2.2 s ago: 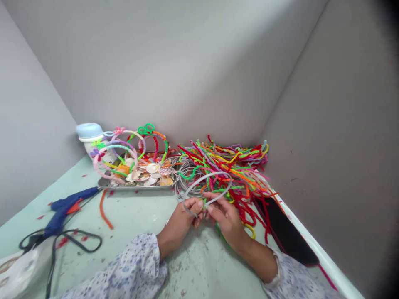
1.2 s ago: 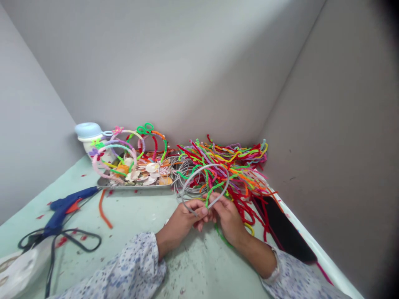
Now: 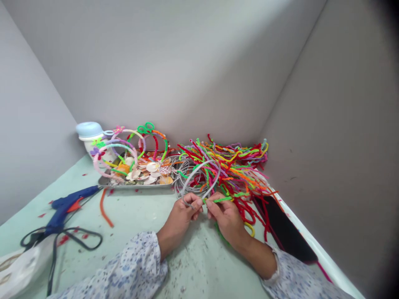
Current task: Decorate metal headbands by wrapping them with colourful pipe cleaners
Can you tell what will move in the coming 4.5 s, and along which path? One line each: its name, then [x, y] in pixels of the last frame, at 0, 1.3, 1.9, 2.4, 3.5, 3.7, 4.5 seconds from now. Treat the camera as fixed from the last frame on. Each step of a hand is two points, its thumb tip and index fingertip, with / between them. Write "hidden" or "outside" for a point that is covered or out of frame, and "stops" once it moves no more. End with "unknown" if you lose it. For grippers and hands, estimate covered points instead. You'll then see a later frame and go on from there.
grey metal headband: [209, 162] [220, 171] [241, 194] [234, 192] [248, 216] stops
light green pipe cleaner: [223, 199] [222, 207] [219, 209] stops
left hand: [203, 199]/[201, 208] [207, 204]/[206, 211] [204, 203]/[208, 212] [206, 205]/[206, 216] [208, 211]/[208, 209] [207, 210]/[208, 209] [205, 206]/[206, 207]
right hand: [208, 201]/[209, 210] [212, 196]/[211, 202] [210, 198]/[208, 200] stops

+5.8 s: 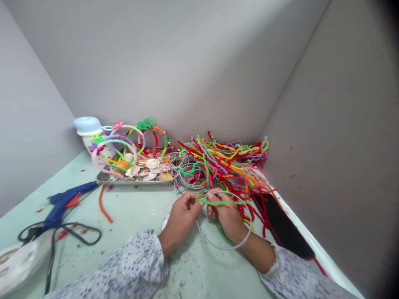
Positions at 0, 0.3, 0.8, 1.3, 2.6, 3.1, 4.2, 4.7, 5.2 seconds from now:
grey metal headband: [243, 241] [236, 233] [235, 224] [236, 220] [234, 226] [234, 231] [241, 256] [240, 250] [237, 246]
light green pipe cleaner: [220, 203] [219, 196] [219, 194] [203, 194] [200, 187] [199, 188] [202, 192] [203, 189] [206, 191]
left hand: [203, 201]/[202, 203] [202, 200]/[200, 206] [205, 203]/[201, 209] [207, 205]/[203, 211] [202, 200]/[199, 207] [201, 198]/[199, 208] [197, 193]/[199, 205] [199, 202]/[202, 201] [200, 202]/[205, 200]
right hand: [209, 194]/[208, 198] [208, 195]/[207, 199] [210, 195]/[209, 195] [213, 195]/[205, 187] [204, 197]/[203, 202] [204, 198]/[203, 203] [206, 197]/[205, 204] stops

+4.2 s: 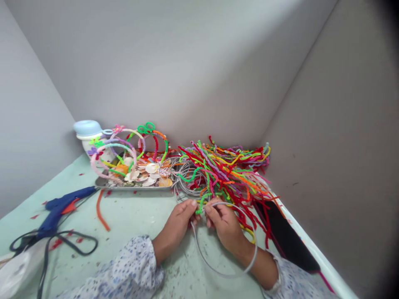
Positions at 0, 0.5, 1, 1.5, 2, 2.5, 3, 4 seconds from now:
grey metal headband: [244, 272] [244, 265] [240, 260] [234, 257] [235, 261] [208, 208] [195, 203] [204, 204]
light green pipe cleaner: [203, 200] [204, 197] [207, 199] [205, 204] [204, 205] [204, 201] [218, 206] [222, 215]
left hand: [198, 201]/[199, 214] [200, 211]/[203, 210] [201, 211]/[207, 209] [200, 214]/[206, 215] [202, 215]/[205, 216] [197, 204]/[197, 206] [199, 204]/[198, 209] [203, 210]/[204, 213]
right hand: [207, 205]/[206, 213] [209, 203]/[209, 212] [210, 202]/[209, 211] [208, 205]/[208, 213] [207, 206]/[207, 213] [205, 210]/[200, 212] [204, 209]/[201, 203] [205, 210]/[204, 212]

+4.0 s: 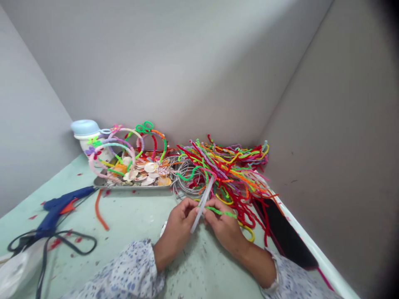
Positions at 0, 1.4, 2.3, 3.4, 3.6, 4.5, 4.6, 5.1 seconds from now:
grey metal headband: [203, 203] [198, 196] [207, 209] [226, 223] [226, 223] [223, 221] stops
light green pipe cleaner: [221, 213] [195, 197] [194, 203] [198, 204] [200, 206] [193, 203] stops
left hand: [202, 208]/[203, 211] [204, 209]/[205, 214] [212, 217]/[213, 226] [206, 220]/[204, 223] [206, 218]/[204, 222] [207, 212]/[203, 220] [207, 211]/[203, 220] [204, 208]/[198, 218]
right hand: [204, 208]/[203, 211] [206, 204]/[205, 203] [208, 201]/[207, 211] [207, 205]/[207, 203] stops

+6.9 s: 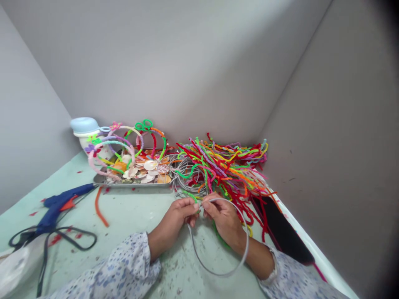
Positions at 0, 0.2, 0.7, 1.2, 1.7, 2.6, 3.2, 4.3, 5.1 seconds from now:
grey metal headband: [236, 270] [239, 268] [240, 263] [236, 266] [234, 259] [234, 270] [233, 273] [234, 282] [248, 269]
light green pipe cleaner: [190, 195] [190, 195] [190, 194] [190, 193] [196, 192] [197, 192] [197, 192] [198, 195] [204, 201]
left hand: [200, 205]/[199, 212] [200, 204]/[201, 211] [200, 202]/[198, 212] [200, 202]/[197, 210] [197, 203]/[195, 204] [198, 207]/[202, 204] [199, 207]/[202, 202] [197, 206]/[202, 206] [201, 202]/[202, 205]
right hand: [205, 201]/[203, 210] [204, 200]/[204, 210] [206, 200]/[204, 200] [205, 201]/[205, 204] [208, 197]/[208, 201] [209, 199]/[208, 204] [211, 200]/[209, 204] [209, 202]/[208, 207] [211, 197]/[201, 201]

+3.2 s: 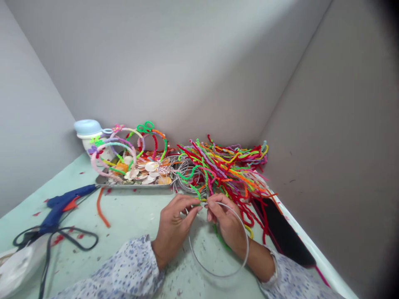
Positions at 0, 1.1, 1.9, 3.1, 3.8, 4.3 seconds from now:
grey metal headband: [233, 274] [234, 283] [248, 269] [230, 224] [243, 242] [222, 203]
light green pipe cleaner: [197, 193] [198, 196] [204, 202] [206, 223] [208, 225] [196, 219]
left hand: [200, 208]/[203, 203] [197, 207]/[202, 207] [202, 203]/[202, 206] [198, 202]/[197, 208] [199, 206]/[199, 212] [198, 200]/[195, 207]
right hand: [211, 201]/[209, 206] [209, 203]/[208, 208] [211, 198]/[202, 202] [207, 191]/[203, 208] [204, 193]/[204, 208] [200, 202]/[198, 200]

